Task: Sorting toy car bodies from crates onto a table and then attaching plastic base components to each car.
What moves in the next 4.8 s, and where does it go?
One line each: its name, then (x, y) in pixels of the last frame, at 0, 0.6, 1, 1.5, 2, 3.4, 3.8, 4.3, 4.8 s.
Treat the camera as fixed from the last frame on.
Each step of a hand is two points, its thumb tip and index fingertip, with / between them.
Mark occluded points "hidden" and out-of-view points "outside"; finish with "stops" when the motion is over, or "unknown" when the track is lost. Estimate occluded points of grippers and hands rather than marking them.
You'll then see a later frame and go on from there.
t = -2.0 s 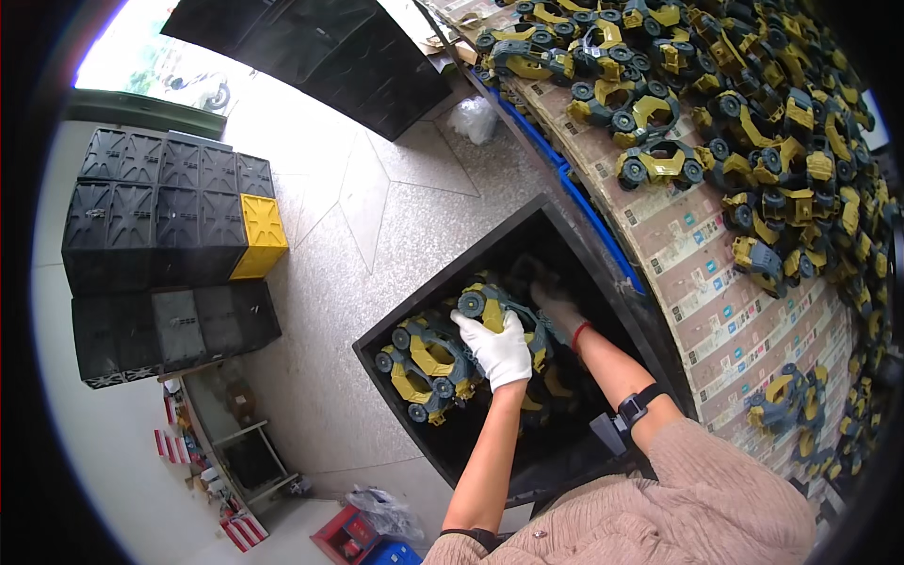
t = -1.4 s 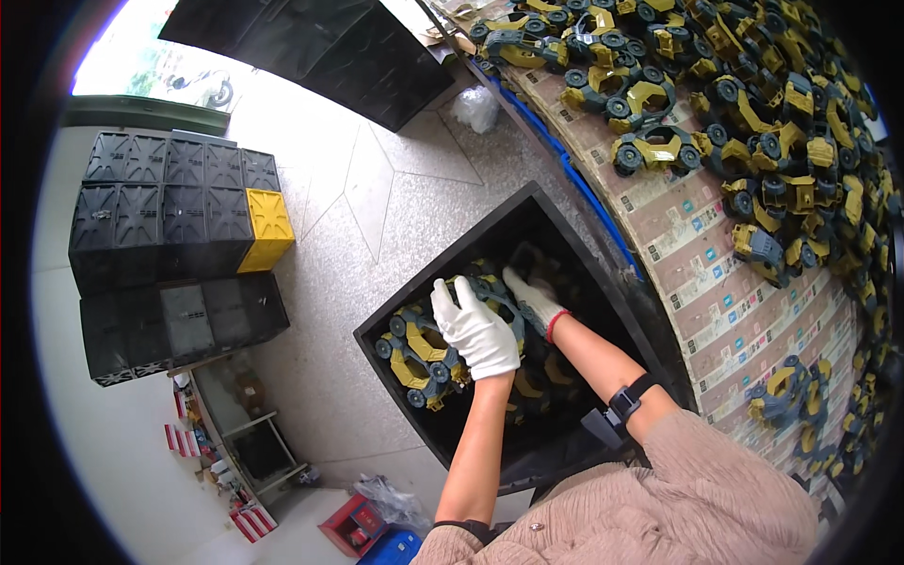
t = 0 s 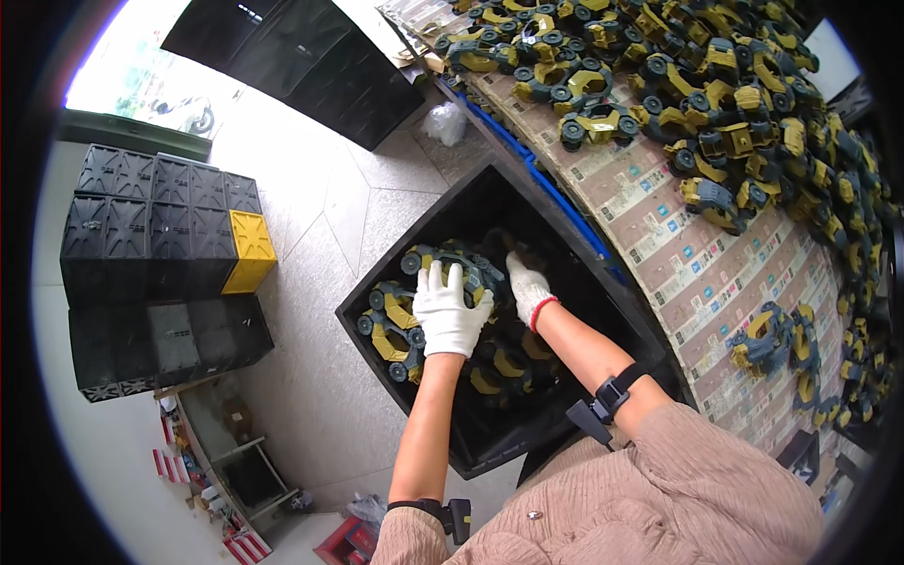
stack of yellow-grey toy cars: (770, 339) (770, 339) (770, 339) (749, 328) (757, 342) (781, 350) (776, 352) (775, 350) (638, 399)
yellow-grey toy car: (805, 379) (805, 379) (805, 379) (816, 377) (799, 396) hidden hidden hidden hidden
left hand: (483, 296)/(457, 264) (491, 313)/(475, 283) (685, 393)/(703, 371) (742, 309)/(726, 294) (746, 329)/(736, 318) (752, 321)/(754, 321) (757, 329)/(749, 317) (762, 354)/(758, 335) (626, 432)/(614, 351)
right hand: (511, 252)/(515, 271) (626, 354)/(611, 329) (802, 375)/(812, 367) (785, 377)/(804, 367) (789, 394)/(797, 386) (781, 379)/(796, 363) (777, 381)/(790, 363) (778, 384)/(784, 364) (694, 331)/(679, 293)

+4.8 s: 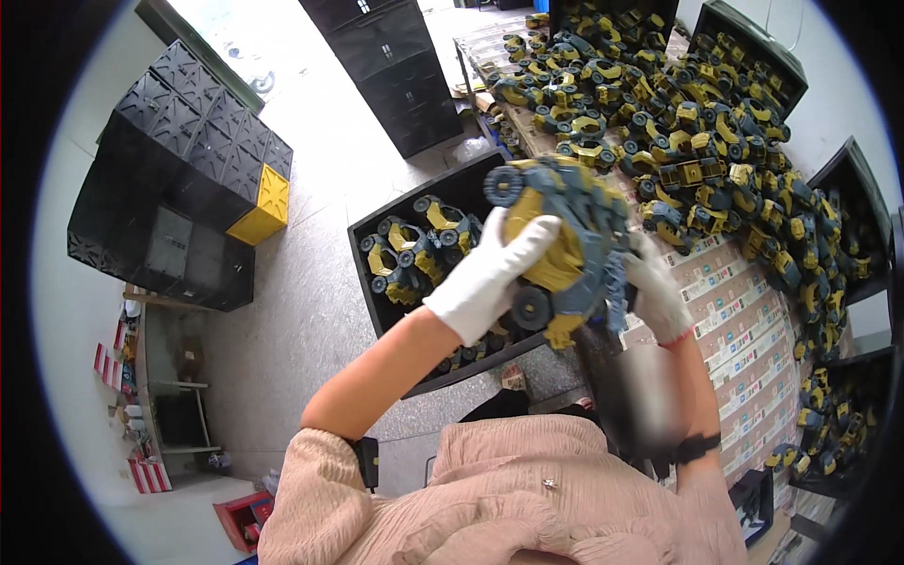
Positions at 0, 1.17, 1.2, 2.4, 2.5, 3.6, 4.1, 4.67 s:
stack of yellow-grey toy cars: (562, 243) (503, 243) (496, 244) (484, 243) (492, 245) (500, 227) (496, 224) (503, 209)
left hand: (544, 212)/(548, 211) (494, 217)/(479, 224) (494, 218)/(477, 226) (485, 213)/(471, 231) (491, 216)/(470, 229) (491, 209)/(472, 214) (475, 207)/(474, 224) (483, 209)/(485, 229)
right hand: (621, 257)/(614, 241) (529, 244)/(530, 244) (527, 245)/(531, 244) (537, 232)/(530, 231) (538, 226)/(531, 225) (534, 236)/(522, 231) (525, 229)/(510, 234) (519, 211)/(516, 217)

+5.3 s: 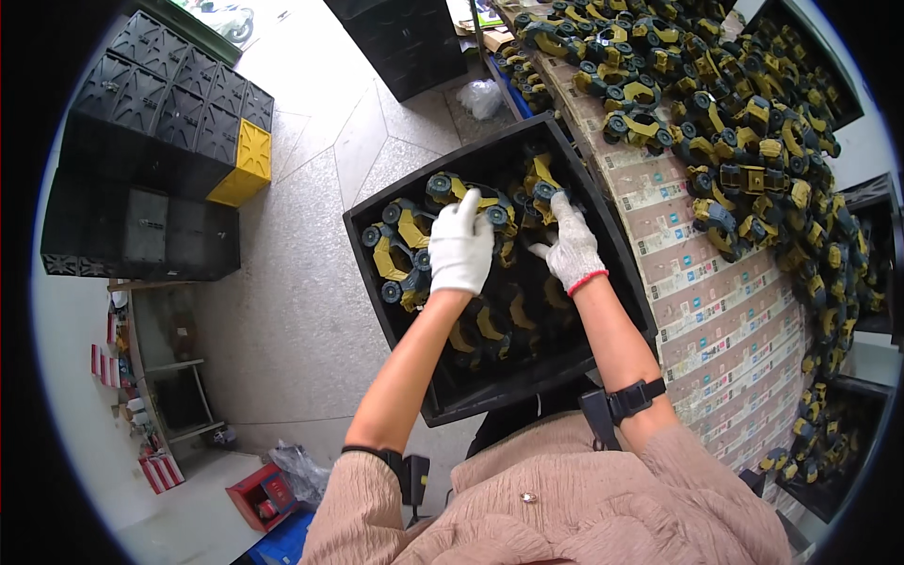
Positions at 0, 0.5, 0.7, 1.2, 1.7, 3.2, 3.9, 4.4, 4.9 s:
stack of yellow-grey toy cars: (469, 202) (482, 206) (489, 206) (478, 204) (479, 205) hidden hidden hidden hidden
yellow-grey toy car: hidden hidden hidden hidden hidden (795, 479) (794, 465) (812, 443) (812, 443)
left hand: (484, 221)/(472, 193) (474, 236)/(489, 216) (481, 233)/(498, 212) (492, 249)/(507, 212) (499, 250)/(506, 212) (683, 422)/(695, 417) (721, 385)/(719, 378) (845, 416)/(859, 404) (850, 409)/(863, 388)
right hand: (558, 194)/(558, 199) (551, 195)/(553, 193) (548, 186)/(553, 187) (554, 228)/(540, 240) (520, 223)/(504, 225) (756, 485)/(760, 486) (790, 455)/(782, 456) (827, 463)/(824, 472) (836, 454)/(832, 459)

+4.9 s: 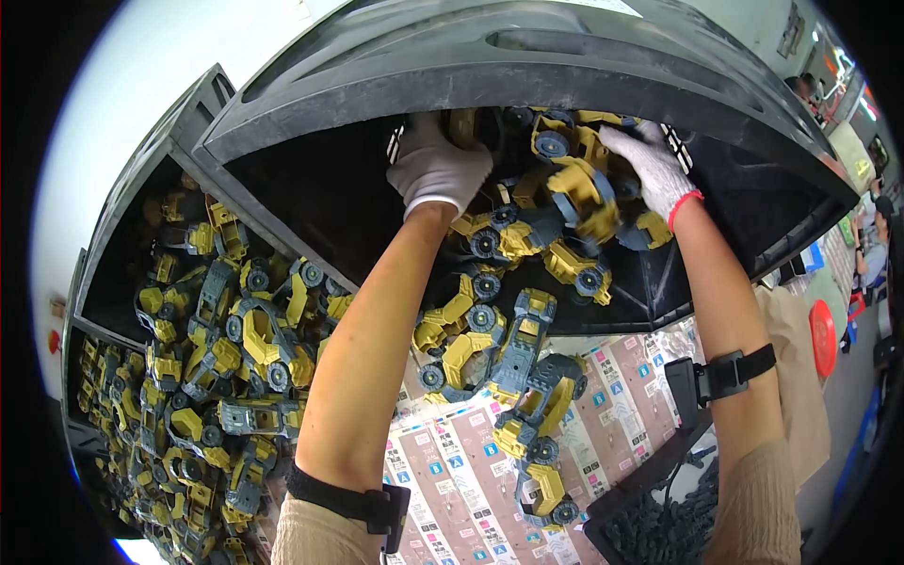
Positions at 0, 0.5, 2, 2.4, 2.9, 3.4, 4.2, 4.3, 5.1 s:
bunch of yellow-grey toy cars: (551, 177) (525, 244) (454, 446) (446, 528) (473, 506) (402, 524) hidden hidden hidden
yellow-grey toy car: hidden hidden hidden (554, 400) (551, 373) (551, 402) (551, 402) (551, 402) hidden
bunch of yellow-grey toy cars: hidden hidden (525, 225) (525, 225) (525, 225) (525, 225) (499, 214) (502, 218) (441, 349)
left hand: (482, 139)/(425, 106) (460, 273)/(457, 274) (391, 480)/(373, 427) outside outside outside (489, 200)/(449, 163) (493, 206)/(445, 169) (421, 386)/(411, 357)
right hand: (603, 132)/(614, 122) (583, 264)/(580, 247) (454, 420)/(471, 362) (542, 411)/(567, 350) (556, 412)/(581, 375) (547, 270)/(564, 236) (533, 177)/(550, 154) (527, 155)/(552, 138) (458, 382)/(474, 342)

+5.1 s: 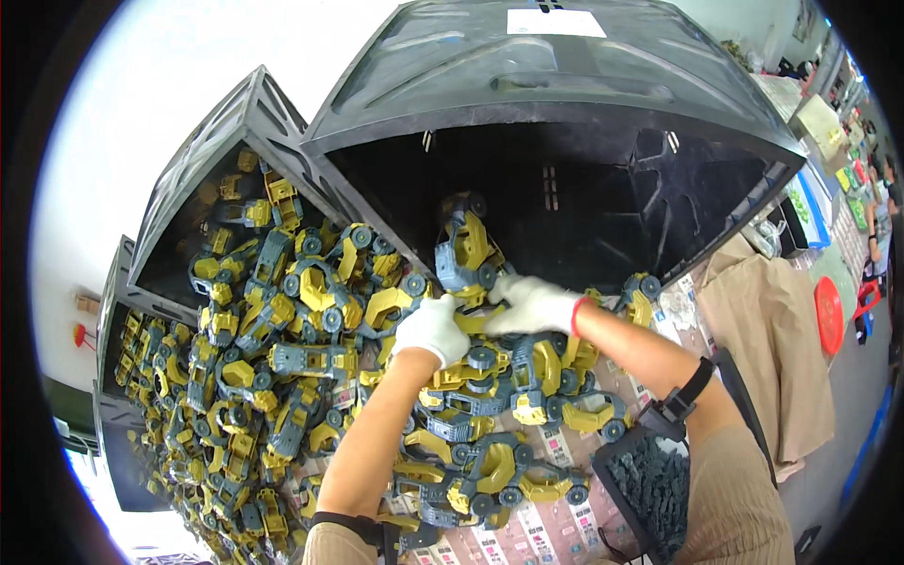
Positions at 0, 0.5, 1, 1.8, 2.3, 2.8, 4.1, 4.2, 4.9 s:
black plastic crate with white label: (548, 141) (548, 141) (548, 141) (546, 134) (548, 165) (585, 279) hidden hidden outside
bunch of yellow-grey toy cars: (473, 304) (414, 401) (392, 429) hidden hidden hidden hidden hidden hidden
left hand: (456, 332)/(448, 310) (332, 427)/(335, 400) (520, 495)/(511, 478) (421, 90)/(450, 88) (401, 300)/(405, 282) outside unknown
right hand: (487, 327)/(501, 298) (489, 374)/(488, 342) (539, 389)/(558, 347) (733, 102)/(694, 96) (740, 318)/(735, 287) (739, 408)/(747, 396) unknown

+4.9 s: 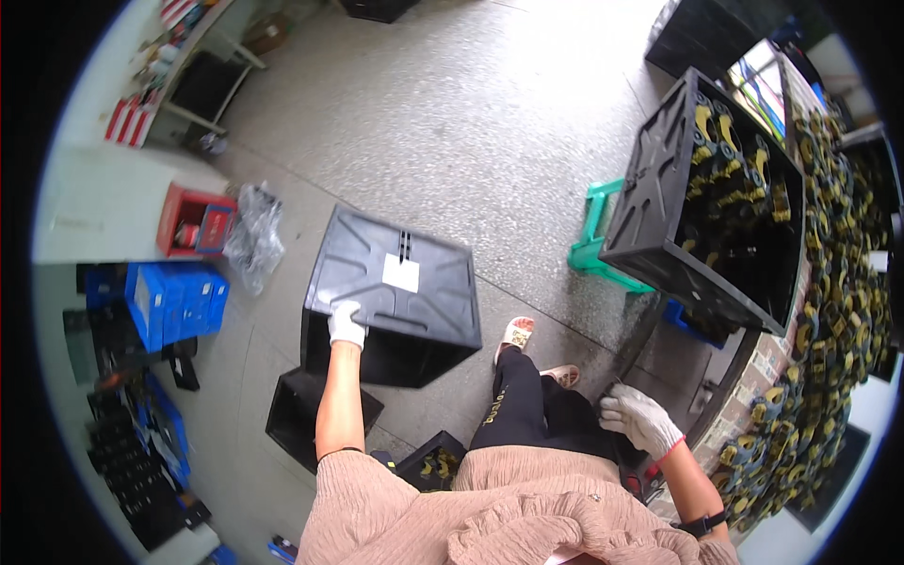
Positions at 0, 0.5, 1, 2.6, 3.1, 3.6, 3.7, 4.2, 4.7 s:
black plastic crate with white label: (393, 297) (412, 348) (480, 313) hidden hidden hidden hidden hidden hidden
yellow-grey toy car: (693, 530) (693, 530) (693, 530) (693, 530) (689, 534) (695, 517) (696, 512) (721, 478) (721, 477)
yellow-grey toy car: (692, 516) (692, 516) (692, 516) (692, 516) (692, 516) (674, 511) (676, 503) (702, 469) (694, 470)
left hand: (350, 308)/(348, 305) (362, 331)/(364, 331) (454, 262)/(445, 263) (704, 477)/(707, 480) (687, 534)/(695, 540) (684, 518)/(687, 522) (686, 514)/(689, 514) (714, 484)/(716, 479) (714, 483)/(715, 477)
right hand: (618, 397)/(611, 389) (606, 404)/(603, 401) (603, 429)/(602, 428) (643, 545)/(649, 551) (630, 533)/(638, 542) (667, 515)/(669, 530) (681, 503)/(677, 520) (700, 488)/(707, 488) (619, 562)/(618, 562)

